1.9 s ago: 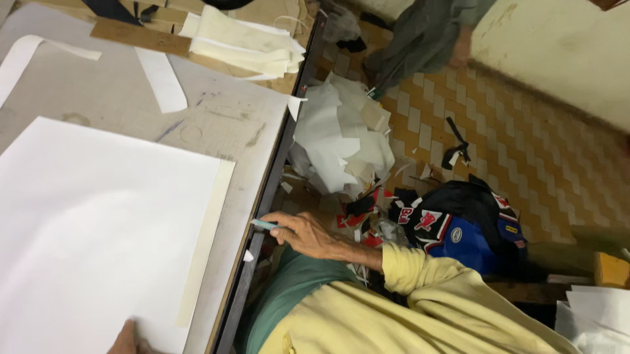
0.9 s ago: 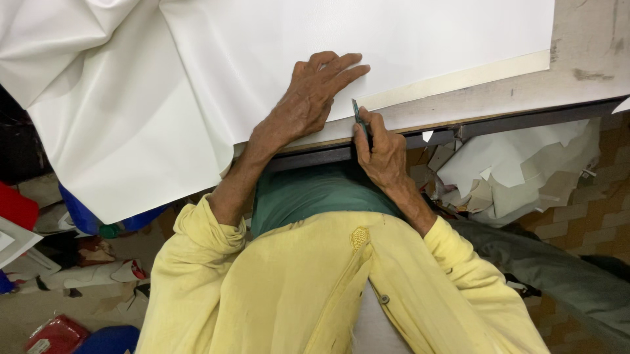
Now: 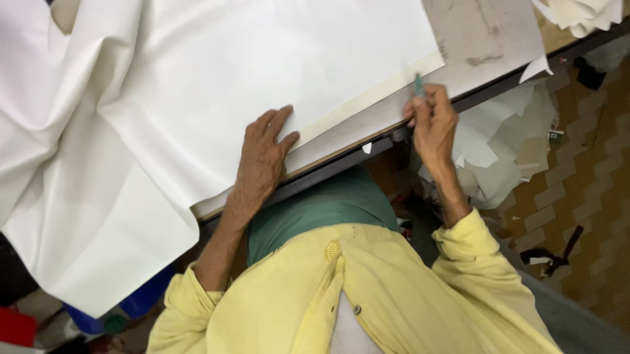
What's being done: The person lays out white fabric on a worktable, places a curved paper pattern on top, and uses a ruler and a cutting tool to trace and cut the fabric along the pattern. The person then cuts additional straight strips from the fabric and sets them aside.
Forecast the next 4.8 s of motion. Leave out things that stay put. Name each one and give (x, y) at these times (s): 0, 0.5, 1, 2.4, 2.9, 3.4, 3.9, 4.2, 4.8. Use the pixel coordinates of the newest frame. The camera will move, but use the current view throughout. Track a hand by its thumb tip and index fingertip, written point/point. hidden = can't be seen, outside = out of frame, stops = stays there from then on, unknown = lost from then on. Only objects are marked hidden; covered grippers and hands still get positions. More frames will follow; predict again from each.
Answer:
teal utility knife: (419, 88) (418, 60) (460, 102) outside outside outside outside outside outside
large white fabric sheet: (182, 113) (182, 113) (182, 113) (182, 113) (182, 113) (196, 99) (182, 80) (189, 90) (201, 55)
narrow cream fabric strip: (366, 100) (363, 96) (397, 107) outside hidden hidden hidden hidden outside
left hand: (280, 143)/(298, 132) (309, 134)/(313, 120) (340, 112)/(341, 108) (515, 116)/(517, 120) (341, 129)/(335, 121) (184, 216)/(144, 229) (195, 200)/(198, 174) (236, 200)/(205, 180) (324, 117)/(290, 72)
right hand: (414, 98)/(414, 94) (405, 74)/(417, 64) (450, 103)/(453, 102) (618, 17)/(622, 19) outside outside outside outside outside

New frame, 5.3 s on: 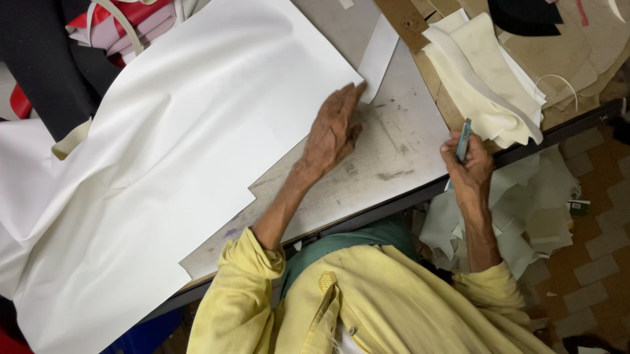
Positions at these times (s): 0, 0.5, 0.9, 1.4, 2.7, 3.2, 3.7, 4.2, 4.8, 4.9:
teal utility knife: (461, 149) (438, 143) (411, 105) (396, 115) (295, 171) (289, 179) (285, 181) stops
narrow cream pattern strip: hidden outside (349, 4) (338, 144) (204, 236) stops
left hand: (359, 120)/(361, 81) (346, 11)/outside (365, 52)/(366, 45) (286, 206)/(289, 200) (170, 268)/(167, 265) (166, 266)/(162, 261) stops
right hand: (444, 148)/(450, 135) (438, 133)/(427, 136) (412, 82)/(379, 92) (386, 89)/(366, 99) (277, 186)/(286, 183) (273, 185)/(277, 184) stops

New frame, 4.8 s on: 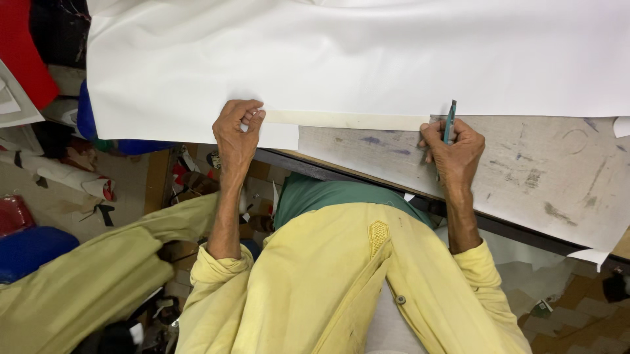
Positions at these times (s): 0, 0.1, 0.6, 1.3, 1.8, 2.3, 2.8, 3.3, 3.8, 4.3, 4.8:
teal utility knife: (448, 130) (449, 129) (486, 114) (324, 116) (324, 119) (355, 122) (392, 127) (388, 125) (509, 133) (426, 174) (281, 135)
left hand: (263, 112)/(261, 102) (263, 112)/(262, 102) (245, 114)/(235, 100) (284, 125)/(269, 102) (288, 129)/(272, 103) (279, 128)/(263, 101) (274, 129)/(260, 106) (351, 162)/(343, 133) (351, 159)/(345, 127) (267, 115)/(278, 86) (252, 119)/(269, 85)
right hand: (425, 125)/(428, 130) (426, 125)/(429, 130) (476, 118)/(481, 105) (313, 118)/(290, 111) (301, 124)/(285, 113) (325, 128)/(314, 114) (358, 128)/(350, 118) (353, 130)/(349, 116) (466, 126)/(465, 124) (422, 162)/(425, 150) (277, 143)/(283, 122)

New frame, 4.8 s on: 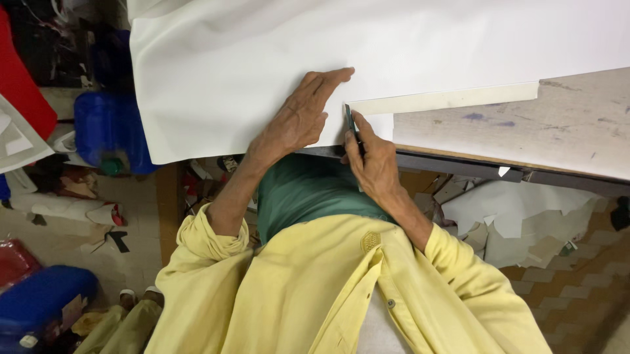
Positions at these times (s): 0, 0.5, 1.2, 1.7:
teal utility knife: (352, 126) (352, 136) (350, 137) (507, 78)
left hand: (317, 113)/(347, 71) (328, 116)/(357, 109) (327, 122)/(356, 107) (323, 115)/(326, 91)
right hand: (350, 135)/(352, 111) (349, 144)/(355, 110) (360, 164)/(355, 123) (501, 67)/(491, 64)

